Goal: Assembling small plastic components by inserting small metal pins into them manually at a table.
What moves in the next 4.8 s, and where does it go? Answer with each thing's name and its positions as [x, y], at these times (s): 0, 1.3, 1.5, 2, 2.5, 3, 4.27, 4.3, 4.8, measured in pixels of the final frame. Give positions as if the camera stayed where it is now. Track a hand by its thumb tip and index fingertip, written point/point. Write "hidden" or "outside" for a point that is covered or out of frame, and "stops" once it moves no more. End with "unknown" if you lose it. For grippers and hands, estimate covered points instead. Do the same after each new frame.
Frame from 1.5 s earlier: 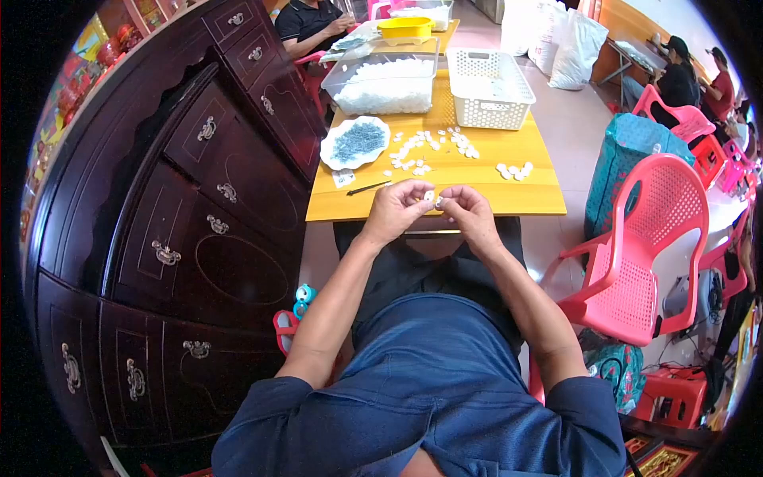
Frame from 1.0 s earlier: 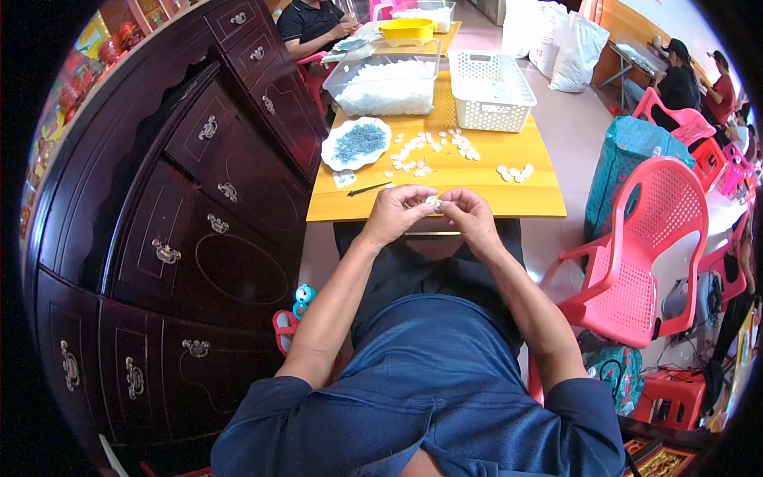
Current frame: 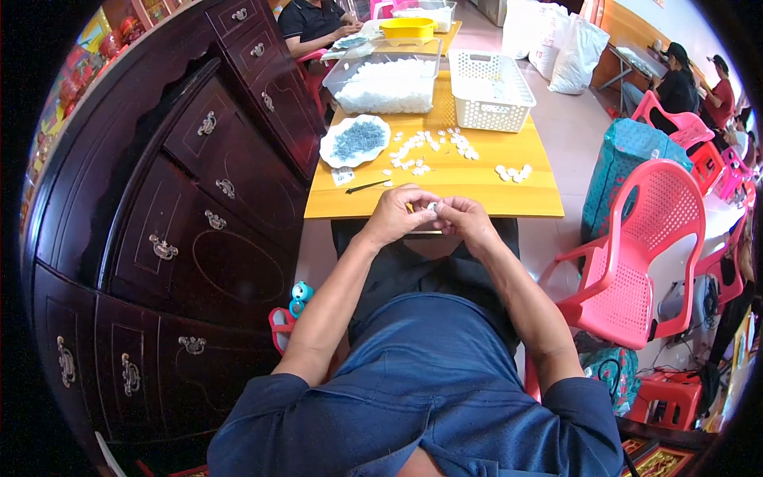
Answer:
small white plastic shell: [432, 207] [422, 205] [430, 203] [435, 200] [459, 191] [468, 185] hidden hidden hidden
left hand: [435, 216]/[436, 202] [420, 205]/[423, 198] [427, 206]/[430, 196] [429, 204]/[435, 193] [453, 198]/[460, 187] [463, 195]/[468, 179] [457, 183]/[458, 173] [453, 179]/[453, 172] [451, 161]/[446, 162]
right hand: [437, 205]/[434, 210] [422, 197]/[422, 206] [432, 194]/[427, 207] [438, 194]/[431, 208] [461, 191]/[452, 202] [471, 193]/[468, 198] [495, 181]/[499, 178] [492, 181]/[496, 177] [477, 164]/[481, 161]

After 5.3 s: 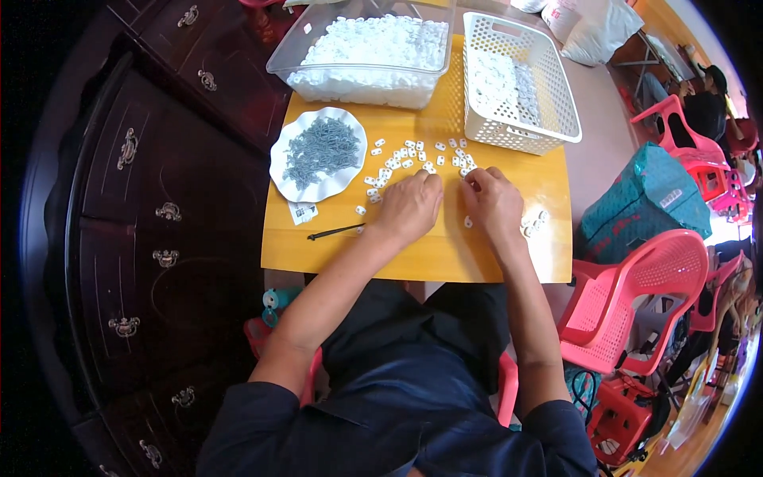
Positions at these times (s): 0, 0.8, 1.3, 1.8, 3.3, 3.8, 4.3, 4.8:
small white plastic shell: [469, 222] [469, 222] [469, 222] [469, 222] [469, 222] [469, 222] [469, 218] [469, 240]
small white plastic piece with pins: hidden hidden hidden hidden [447, 234] [467, 233] [502, 232] [501, 233]
left hand: [438, 193]/[431, 192] [426, 214]/[421, 212] [427, 215]/[422, 213] [445, 241]/[439, 236] [438, 231]/[436, 229] [447, 236]/[449, 220] [467, 226]/[468, 209] [468, 245]/[469, 235]
right hand: [466, 183]/[471, 184] [451, 202]/[457, 200] [450, 205]/[452, 196] [452, 242]/[448, 242] [451, 232]/[450, 230] [475, 231]/[473, 229] [508, 231]/[507, 227] [507, 233]/[508, 228]

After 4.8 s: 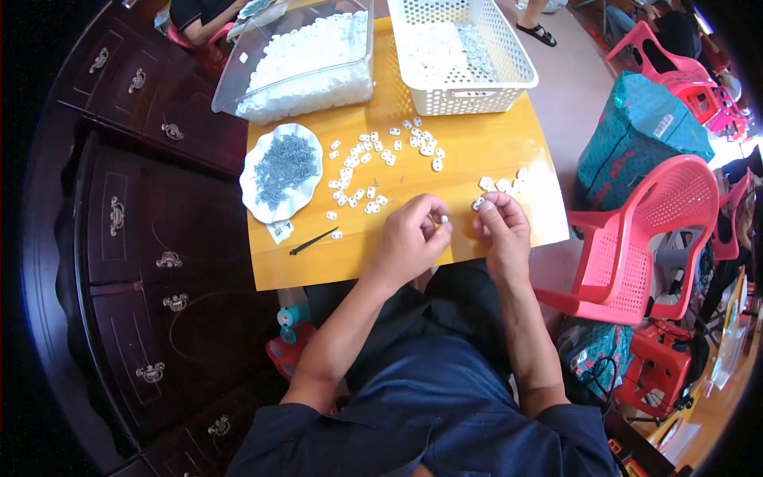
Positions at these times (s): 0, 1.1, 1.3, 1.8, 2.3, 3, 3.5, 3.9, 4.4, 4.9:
small white plastic piece with pins: [478, 204] [465, 213] [451, 223] [449, 226] [449, 226] [444, 234] [445, 239] [441, 239] [442, 232] [440, 232]
left hand: [446, 225]/[443, 214] [445, 236]/[447, 217] [437, 232]/[438, 209] [438, 232]/[437, 210] [442, 236]/[441, 215] [441, 244]/[448, 222] [437, 241]/[447, 221] [434, 236]/[443, 220] [441, 243]/[446, 217] [440, 239]/[446, 214]
right hand: [484, 202]/[484, 197] [470, 212]/[470, 206] [459, 219]/[457, 215] [453, 224]/[452, 220] [454, 222]/[454, 221] [450, 230]/[445, 229] [452, 226]/[446, 228] [448, 230]/[443, 225] [448, 228]/[449, 218] [449, 226]/[450, 217]

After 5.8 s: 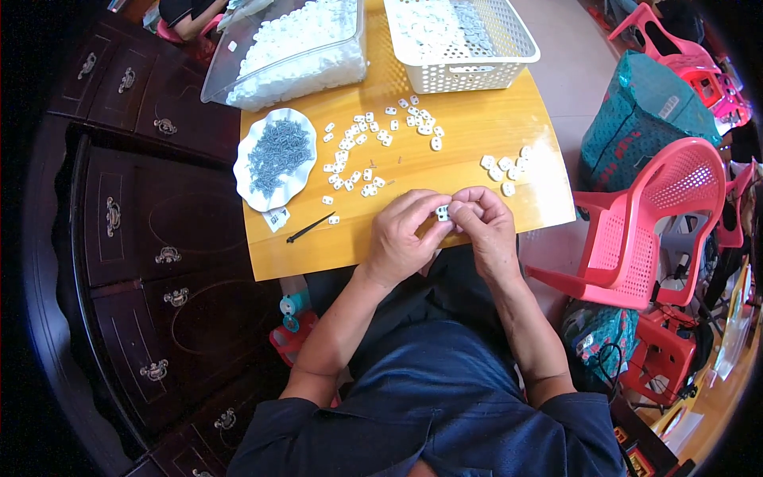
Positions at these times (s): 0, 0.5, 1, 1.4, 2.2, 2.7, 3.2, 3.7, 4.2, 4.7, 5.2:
small white plastic shell: [442, 212] [440, 216] [441, 215] [483, 190] hidden hidden hidden hidden [488, 180] stops
left hand: [445, 220]/[446, 199] [444, 220]/[444, 202] [447, 223]/[445, 202] [388, 193]/[385, 179] [410, 204]/[405, 203] [415, 222]/[418, 218] [408, 218]/[414, 210] [396, 205]/[390, 188] [388, 207]/[380, 191] [405, 214]/[404, 203] [397, 204]/[395, 202]
right hand: [455, 204]/[456, 199] [452, 207]/[455, 204] [453, 207]/[456, 204] [492, 187]/[494, 185] [472, 138]/[476, 132] [440, 126]/[449, 124] [445, 119]/[456, 119] [455, 117]/[464, 111] [403, 203]/[408, 199] [416, 206]/[418, 211] [422, 192]/[422, 199]

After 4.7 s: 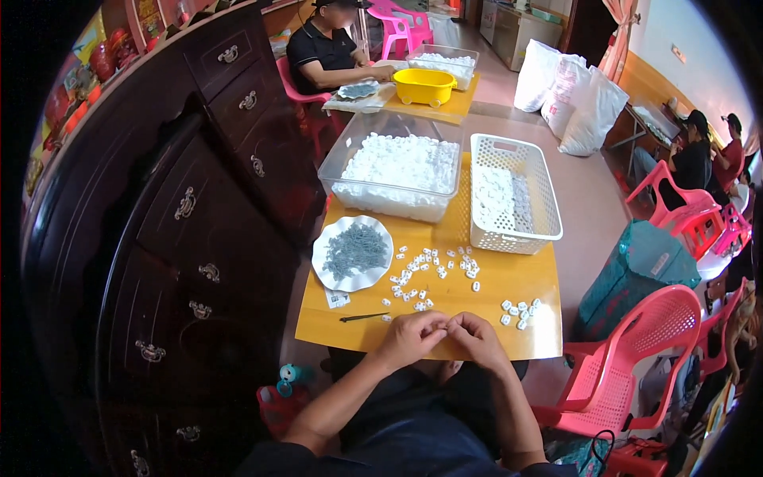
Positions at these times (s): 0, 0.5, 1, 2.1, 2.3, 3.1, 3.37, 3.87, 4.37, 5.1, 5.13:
small white plastic shell: [476, 286] [476, 286] [476, 286] [476, 286] [476, 286] [476, 282] [471, 289] [467, 294] [447, 312] [456, 320] [456, 320]
small white plastic piece with pins: hidden [450, 324] [456, 324] [452, 326] [452, 324] [485, 308] [481, 312] [484, 310] [471, 321] stops
left hand: [442, 329]/[444, 321] [439, 320]/[437, 318] [444, 322]/[444, 321] [444, 324]/[444, 323] [446, 323]/[445, 321] [473, 289]/[475, 276] [470, 293]/[468, 283] [467, 298]/[467, 287] [444, 317]/[446, 306] [454, 329]/[458, 313] [454, 329]/[458, 313]
right hand: [451, 326]/[449, 330] [458, 317]/[455, 321] [460, 322]/[456, 322] [454, 325]/[451, 324] [454, 323]/[451, 323] [488, 308]/[486, 305] [484, 312]/[481, 310] [487, 309]/[485, 307] [473, 320]/[470, 321] stops

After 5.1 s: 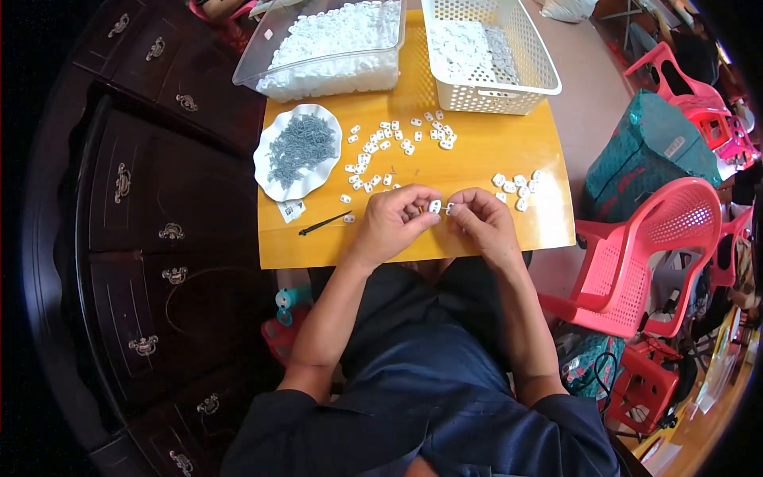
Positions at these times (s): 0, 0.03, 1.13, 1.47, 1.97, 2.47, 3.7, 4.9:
small white plastic shell: [435, 206] [435, 206] [438, 213] [439, 212] [443, 207] [444, 207] [484, 195] hidden
left hand: [435, 217]/[437, 197] [435, 218]/[437, 197] [436, 224]/[439, 206] [441, 224]/[444, 202] [446, 216]/[449, 192] [445, 216]/[446, 195] [417, 172]/[413, 168] [420, 222]/[423, 217]
right hand: [454, 207]/[451, 206] [453, 207]/[450, 206] [448, 208]/[444, 209] [444, 210]/[441, 213] [455, 199]/[446, 207] [453, 200]/[445, 208] [492, 192]/[496, 194] [450, 158]/[449, 155]

